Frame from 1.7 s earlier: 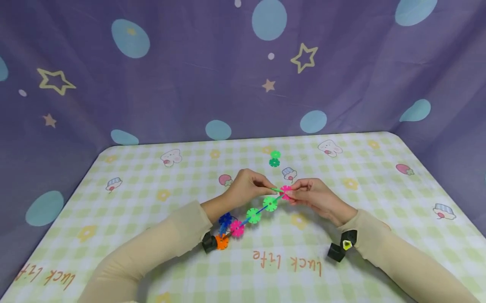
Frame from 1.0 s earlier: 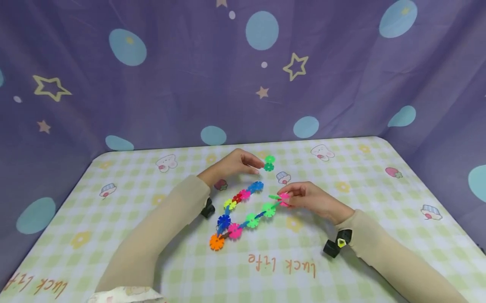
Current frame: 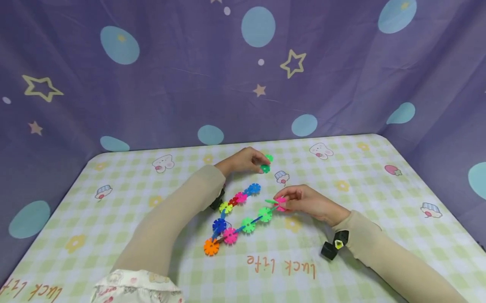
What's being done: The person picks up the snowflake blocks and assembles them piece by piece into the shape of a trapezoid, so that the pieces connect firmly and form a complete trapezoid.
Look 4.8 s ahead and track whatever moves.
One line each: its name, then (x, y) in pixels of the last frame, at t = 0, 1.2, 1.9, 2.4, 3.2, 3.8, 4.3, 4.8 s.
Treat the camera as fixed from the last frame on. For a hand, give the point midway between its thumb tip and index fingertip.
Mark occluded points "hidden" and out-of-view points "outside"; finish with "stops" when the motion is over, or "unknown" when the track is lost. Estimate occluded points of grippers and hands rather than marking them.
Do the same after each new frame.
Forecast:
multicolored snowflake block assembly: (241, 216) (241, 211) (239, 213) (241, 213) (244, 210) (255, 215) (259, 217) (258, 218)
dark green snowflake block: (265, 168) (254, 186) (258, 188) (260, 187) (262, 190) (273, 198) stops
left hand: (258, 168) (247, 182) (249, 185) (251, 185) (245, 168) (255, 157) (258, 157) (259, 159)
right hand: (271, 202) (269, 189) (268, 191) (269, 189) (272, 192) (282, 195) stops

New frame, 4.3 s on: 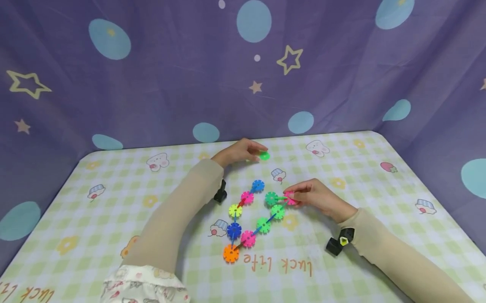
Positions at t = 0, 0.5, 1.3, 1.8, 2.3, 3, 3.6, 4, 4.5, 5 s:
dark green snowflake block: (272, 199) (271, 199) (272, 198) (268, 193) (268, 194) (267, 193) (267, 189) (267, 187) (269, 188) (272, 194)
light green snowflake block: (264, 156) (263, 159) (255, 156) (256, 186) (254, 189) (258, 189) (258, 186) (259, 184) (262, 185) (266, 189)
left hand: (254, 155) (255, 157) (247, 155) (247, 184) (244, 190) (247, 190) (249, 185) (249, 183) (252, 184) (254, 187)
right hand: (280, 194) (279, 194) (278, 198) (275, 194) (275, 195) (274, 194) (271, 190) (269, 187) (267, 185) (265, 188)

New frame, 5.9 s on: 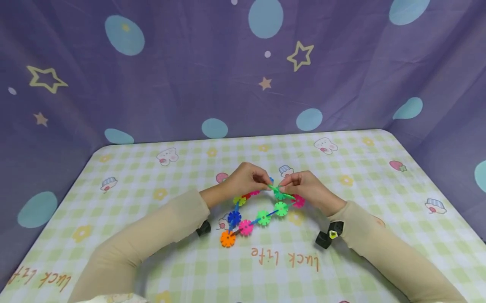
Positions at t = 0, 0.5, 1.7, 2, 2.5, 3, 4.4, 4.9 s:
left hand: (263, 187) (258, 172) (253, 181) (255, 182) (256, 184) (258, 183) (260, 183) (260, 177)

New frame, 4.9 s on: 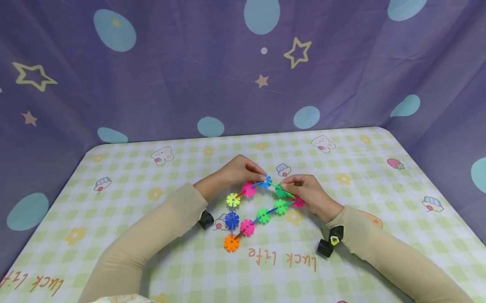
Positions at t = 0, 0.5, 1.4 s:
multicolored snowflake block assembly: (258, 205) (259, 191) (261, 174)
dark green snowflake block: (281, 191) (286, 182) (289, 174)
light green snowflake block: (274, 185) (280, 175) (285, 165)
left hand: (257, 176) (232, 171) (214, 190)
right hand: (273, 184) (280, 177) (286, 169)

